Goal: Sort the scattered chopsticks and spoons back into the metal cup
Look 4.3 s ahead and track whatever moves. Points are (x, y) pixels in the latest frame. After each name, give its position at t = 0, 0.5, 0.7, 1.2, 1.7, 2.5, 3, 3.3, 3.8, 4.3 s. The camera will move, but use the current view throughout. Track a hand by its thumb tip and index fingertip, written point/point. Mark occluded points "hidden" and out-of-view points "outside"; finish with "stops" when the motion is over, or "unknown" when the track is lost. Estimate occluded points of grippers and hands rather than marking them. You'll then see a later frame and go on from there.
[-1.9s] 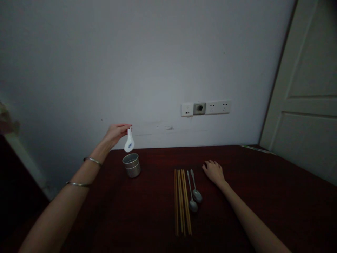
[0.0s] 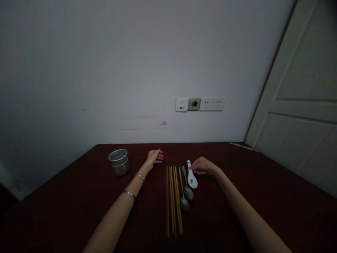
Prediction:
left hand: (161, 149)/(162, 153) (161, 152)/(162, 155) (161, 152)/(162, 156) (161, 153)/(163, 156) (162, 154)/(163, 157) (161, 157)/(164, 159) (162, 145)/(164, 146) (145, 141)/(144, 133) (116, 162)/(116, 146) (124, 159)/(119, 142)

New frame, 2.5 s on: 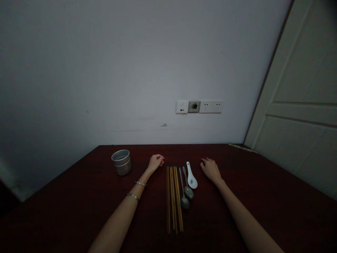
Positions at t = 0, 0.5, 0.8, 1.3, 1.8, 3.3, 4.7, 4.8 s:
metal cup: (122, 162) (122, 162) (122, 162) (122, 163) (124, 163) (176, 154) stops
left hand: (162, 158)/(165, 160) (163, 146)/(164, 147) (147, 143)/(146, 134) (119, 163)/(119, 147) (126, 160)/(121, 143) (180, 153)/(172, 138) (168, 172)/(166, 172) (168, 172)/(165, 172)

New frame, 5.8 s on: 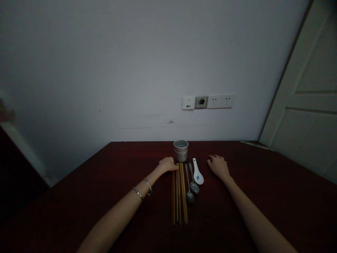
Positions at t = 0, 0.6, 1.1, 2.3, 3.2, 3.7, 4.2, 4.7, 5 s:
reddish-brown chopstick pair: (174, 193) (173, 192) (173, 175) (183, 159) (185, 155) (184, 156) (185, 159) (180, 156) (181, 159)
left hand: (178, 168)/(173, 166) (177, 167)/(173, 166) (175, 147)/(172, 151) (186, 134)/(184, 134) (189, 132)/(189, 131) (189, 132)/(189, 134) (194, 135)/(196, 135) (190, 137)/(194, 136) (192, 139)/(195, 139)
right hand: (209, 160)/(210, 156) (209, 160)/(210, 157) (209, 154)/(208, 153) (182, 149)/(181, 151) (182, 152)/(182, 153) (189, 150)/(184, 147) (192, 130)/(187, 123) (187, 132)/(183, 125) (188, 132)/(184, 130)

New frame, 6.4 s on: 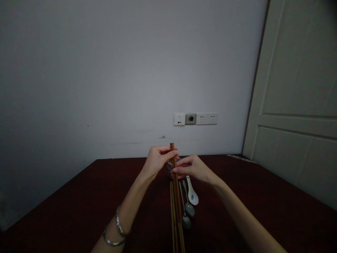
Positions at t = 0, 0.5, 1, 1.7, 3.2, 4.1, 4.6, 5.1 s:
reddish-brown chopstick pair: (175, 181) (176, 181) (177, 182) (177, 183) (180, 185) (172, 182) (172, 182) (175, 147)
left hand: (179, 152)/(178, 151) (179, 153)/(179, 151) (180, 153)/(181, 154) (181, 155)/(181, 157) (185, 158)/(186, 159) (175, 152)/(174, 153) (175, 153)/(175, 153) (156, 155)/(159, 160)
right hand: (174, 171)/(172, 172) (175, 171)/(174, 171) (174, 172)/(178, 171) (175, 173)/(177, 172) (186, 156)/(180, 150) (171, 172)/(169, 172) (171, 172)/(169, 173) (175, 141)/(174, 142)

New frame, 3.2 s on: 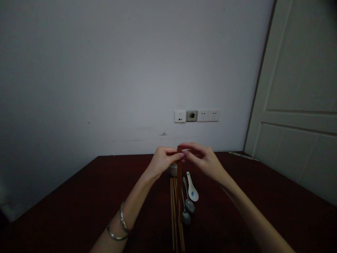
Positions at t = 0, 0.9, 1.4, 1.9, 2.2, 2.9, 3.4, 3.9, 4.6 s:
reddish-brown chopstick pair: (180, 182) (172, 179) (172, 179) (175, 144) (174, 128) (171, 149) (171, 151) stops
left hand: (185, 155)/(187, 156) (175, 149)/(175, 150) (175, 150)/(175, 150) (156, 152)/(159, 157) (157, 161)/(160, 164) (157, 161)/(160, 166) stops
right hand: (186, 153)/(180, 147) (171, 169)/(168, 169) (170, 169)/(169, 170) (175, 138)/(174, 139) (173, 124)/(174, 125) (169, 144)/(170, 144) (169, 147)/(169, 148) (169, 149)/(169, 150) (169, 151)/(169, 149)

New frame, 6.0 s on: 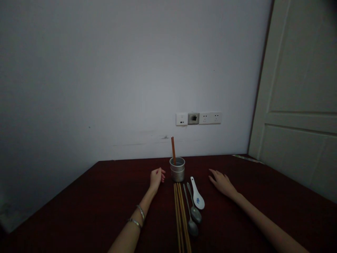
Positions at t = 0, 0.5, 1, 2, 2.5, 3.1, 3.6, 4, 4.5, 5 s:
light bamboo chopstick pair: (177, 218) (177, 218) (177, 218) (177, 222) (176, 221) (176, 195) (184, 190) (186, 190) (189, 190) (192, 192)
left hand: (162, 167)/(164, 173) (165, 170)/(166, 176) (177, 196)/(173, 201) (180, 197)/(176, 194) (180, 196)/(176, 194) (177, 169)/(175, 172) (188, 169)/(185, 169) (190, 169)/(185, 168) (192, 174)/(190, 178) (197, 175)/(197, 183)

